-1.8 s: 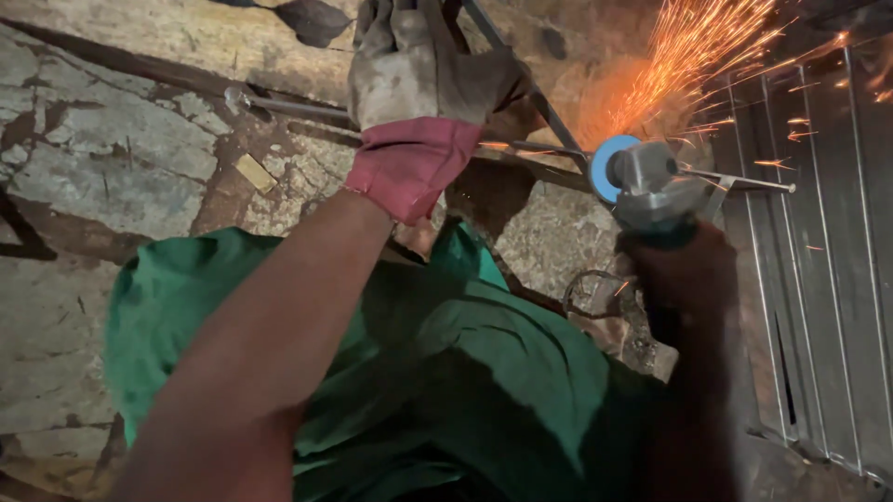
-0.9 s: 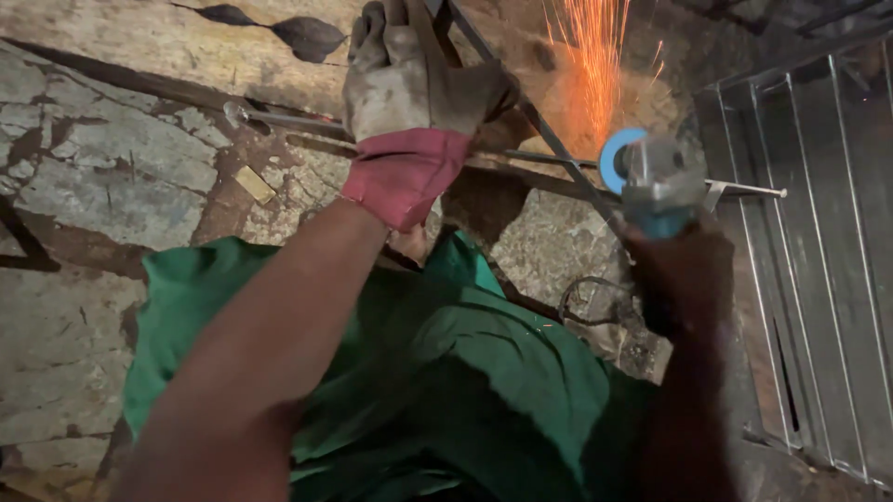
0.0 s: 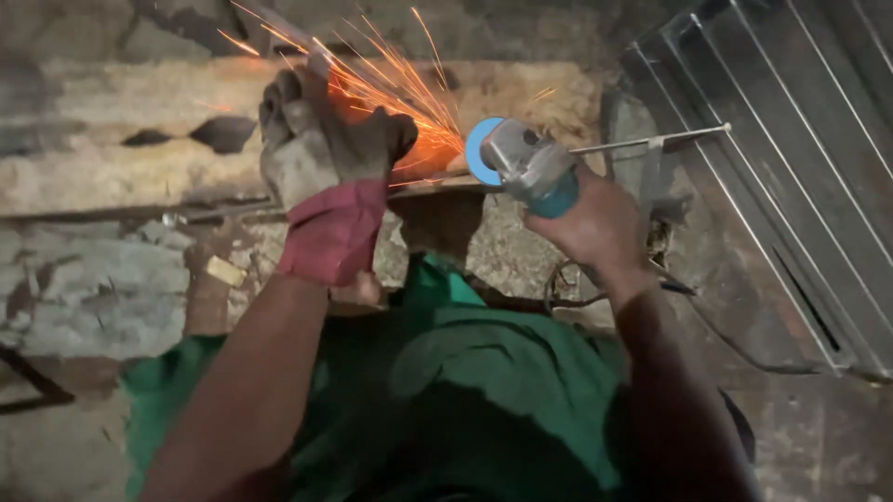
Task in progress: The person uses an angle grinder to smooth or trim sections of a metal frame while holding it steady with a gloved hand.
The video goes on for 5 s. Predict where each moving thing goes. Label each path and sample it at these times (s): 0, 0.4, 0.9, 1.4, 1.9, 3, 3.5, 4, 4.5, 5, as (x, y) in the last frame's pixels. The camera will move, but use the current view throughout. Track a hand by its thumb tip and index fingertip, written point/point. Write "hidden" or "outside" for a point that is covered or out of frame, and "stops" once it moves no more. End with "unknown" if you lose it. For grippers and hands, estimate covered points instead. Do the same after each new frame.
teal angle grinder with blue disc: (544, 184) (617, 185) (629, 162) (530, 141) (722, 150) (803, 173) (840, 200) outside (857, 228) (857, 175)
X-shaped metal frame: (453, 173) (508, 160) (510, 151) (482, 137) (500, 128) (557, 138) (548, 143) (517, 99) outside outside
left hand: (394, 125)/(323, 76) (398, 112)/(323, 56) (396, 125)/(340, 83) (388, 133)/(343, 103) (369, 129)/(334, 111) (496, 126)/(461, 14) (605, 160)/(612, 112) (549, 121)/(540, 110) (377, 22)/outside outside
right hand: (531, 222)/(559, 170) (588, 219)/(622, 176) (602, 194)/(629, 176) (527, 178)/(555, 138) (687, 176)/(718, 162) (769, 177)/(790, 157) (809, 193)/(831, 181) (873, 207)/(889, 202) (885, 227)/(872, 217) (833, 166)/(854, 158)

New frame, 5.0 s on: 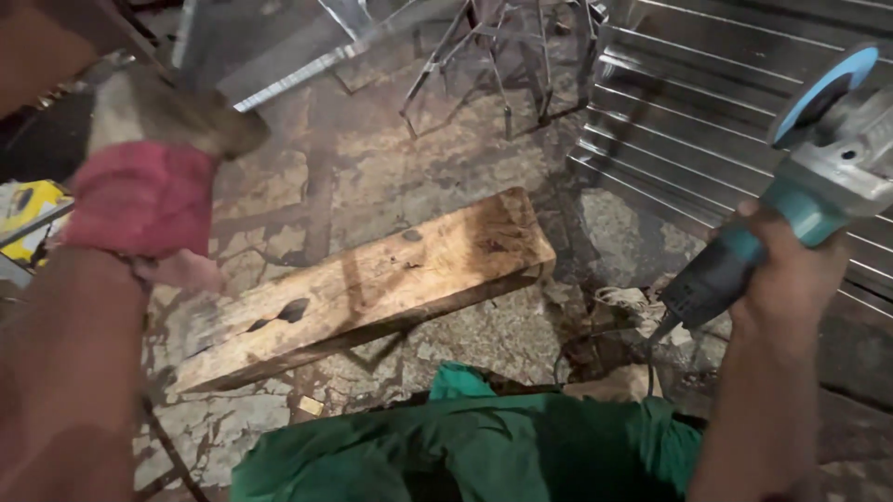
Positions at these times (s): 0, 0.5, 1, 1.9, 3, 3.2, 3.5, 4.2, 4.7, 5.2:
teal angle grinder with blue disc: (802, 206) (749, 214) (718, 209) (708, 223) (704, 227) (688, 228) (677, 230) (549, 262) (544, 231) (529, 242)
X-shaped metal frame: (188, 128) (89, 85) (111, 108) (140, 221) (348, 298) (357, 306) (362, 306) (411, 297) (411, 299) (438, 289)
left hand: (237, 217)/(244, 185) (266, 223)/(271, 184) (262, 224)/(269, 178) (247, 284)/(218, 209) (358, 314)/(322, 231) (383, 304)/(303, 236) (380, 307)/(348, 270) (393, 281)/(346, 248) (399, 278)/(357, 261) (424, 278)/(389, 254)
right hand: (752, 214)/(792, 189) (707, 222)/(753, 194) (669, 219)/(703, 192) (665, 234)/(696, 209) (658, 251)/(686, 225) (651, 257)/(681, 221) (644, 264)/(682, 211) (535, 301)/(560, 247) (532, 263)/(549, 235) (529, 270)/(546, 234)

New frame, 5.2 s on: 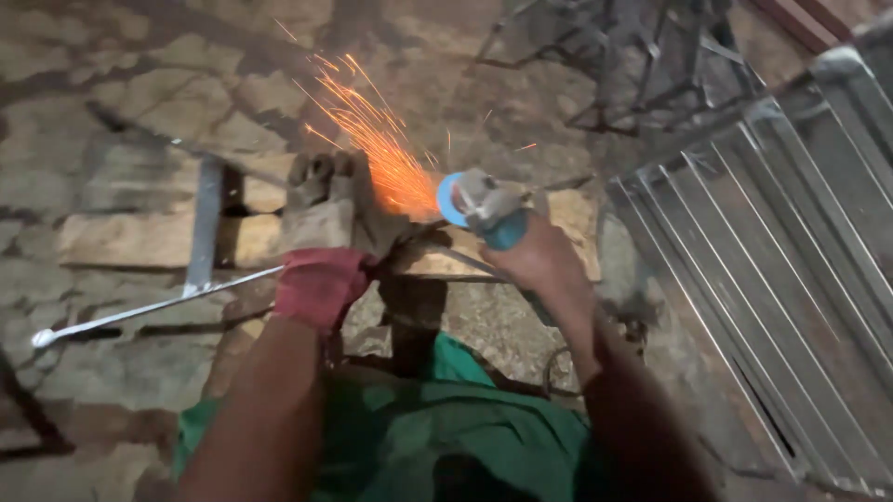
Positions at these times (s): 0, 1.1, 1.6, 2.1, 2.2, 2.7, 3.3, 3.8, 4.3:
teal angle grinder with blue disc: (500, 223) (573, 203) (578, 200) (576, 185) (576, 191) (578, 188) (573, 198) (582, 196) (580, 200)
left hand: (376, 209)/(344, 157) (331, 174)/(309, 152) (341, 172)/(326, 157) (408, 213)/(411, 210) (412, 215)/(414, 210) (414, 222)/(414, 206) (407, 211)/(412, 207) (409, 221)/(407, 210) (414, 212)/(414, 207)
right hand: (492, 252)/(514, 222) (554, 226)/(579, 205) (555, 218)/(578, 192) (549, 210)/(582, 192) (551, 212)/(581, 200) (551, 216)/(581, 194) (552, 222)/(582, 201) (556, 218)/(583, 182) (555, 219)/(583, 190)

